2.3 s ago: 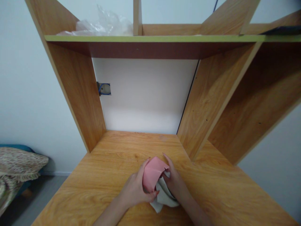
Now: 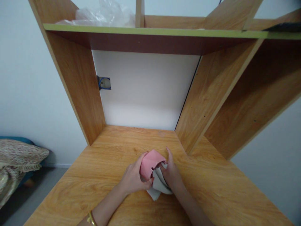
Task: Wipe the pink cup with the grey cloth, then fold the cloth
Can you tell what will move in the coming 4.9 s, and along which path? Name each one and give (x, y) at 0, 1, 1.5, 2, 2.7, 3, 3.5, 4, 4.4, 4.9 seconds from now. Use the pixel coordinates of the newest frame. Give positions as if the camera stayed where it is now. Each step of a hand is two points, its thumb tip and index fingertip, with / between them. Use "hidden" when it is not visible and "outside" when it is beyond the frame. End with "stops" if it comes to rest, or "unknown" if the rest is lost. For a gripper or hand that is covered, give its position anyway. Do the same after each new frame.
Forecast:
pink faceted cup: (152, 164) (153, 161) (154, 159) (152, 160) (152, 163) (152, 163) (156, 159) (154, 159) (153, 159) (151, 162)
left hand: (151, 181)/(145, 152) (154, 181)/(147, 152) (154, 179)/(146, 152) (152, 175)/(146, 156) (151, 180)/(145, 153) (152, 178)/(145, 153) (148, 167)/(144, 150) (152, 179)/(145, 152) stops

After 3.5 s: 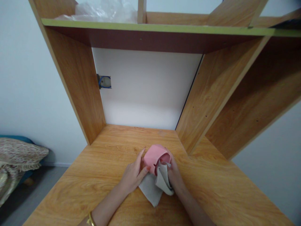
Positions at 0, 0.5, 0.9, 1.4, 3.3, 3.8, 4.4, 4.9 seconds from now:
pink faceted cup: (157, 159) (155, 159) (154, 159) (152, 162) (152, 161) (151, 166) (156, 159) (152, 162)
left hand: (149, 167)/(145, 150) (153, 179)/(145, 152) (153, 178)/(145, 154) (153, 179)/(146, 153) (151, 178)/(143, 151) (151, 180)/(146, 152) (155, 178)/(144, 149) (152, 176)/(144, 150)

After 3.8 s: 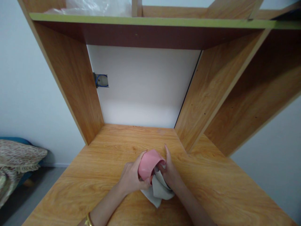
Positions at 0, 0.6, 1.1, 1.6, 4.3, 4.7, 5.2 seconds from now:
pink faceted cup: (150, 164) (155, 157) (150, 161) (148, 161) (176, 149) stops
grey cloth: (158, 185) (157, 186) (157, 187) (157, 187) (152, 191) (152, 191) (153, 186)
left hand: (150, 179)/(145, 151) (154, 177)/(143, 148) (151, 175)/(143, 148) (147, 171)/(141, 148) (140, 172)/(146, 178) (133, 172)/(133, 173) (135, 186)/(136, 184)

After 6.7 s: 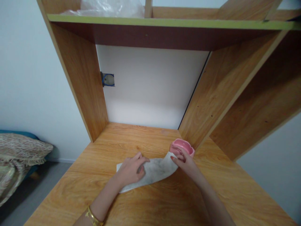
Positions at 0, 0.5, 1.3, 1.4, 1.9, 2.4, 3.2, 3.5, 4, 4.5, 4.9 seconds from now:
grey cloth: (150, 171) (151, 170) (153, 168) (153, 168) (154, 166) (131, 174) (137, 173) (136, 173) (135, 173) (136, 175) (137, 175)
left hand: (141, 170)/(149, 163) (144, 172)/(152, 166) (146, 172)/(155, 168) (147, 173)/(156, 169) (147, 176)/(157, 168) (121, 147)/(126, 146) (131, 157)/(129, 161) (132, 174)/(135, 173) (130, 183)/(130, 188) (125, 189)/(132, 169) (134, 168)/(133, 166)
right hand: (171, 156)/(171, 147) (172, 158)/(172, 145) (172, 159)/(173, 145) (172, 159)/(174, 146) (169, 153)/(171, 142) (135, 163)/(136, 147) (152, 166)/(149, 166) (146, 175)/(144, 178) (142, 181)/(141, 183) (142, 181)/(141, 164) (151, 169)/(151, 159)

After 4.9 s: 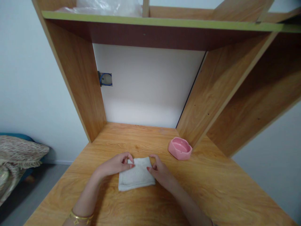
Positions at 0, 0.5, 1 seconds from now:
grey cloth: (137, 174) (184, 171) (185, 170)
left hand: (134, 167)/(133, 165) (135, 157)/(134, 160) (136, 158)/(134, 161)
right hand: (151, 168)/(150, 158) (196, 169)/(196, 168) (194, 160)/(192, 159)

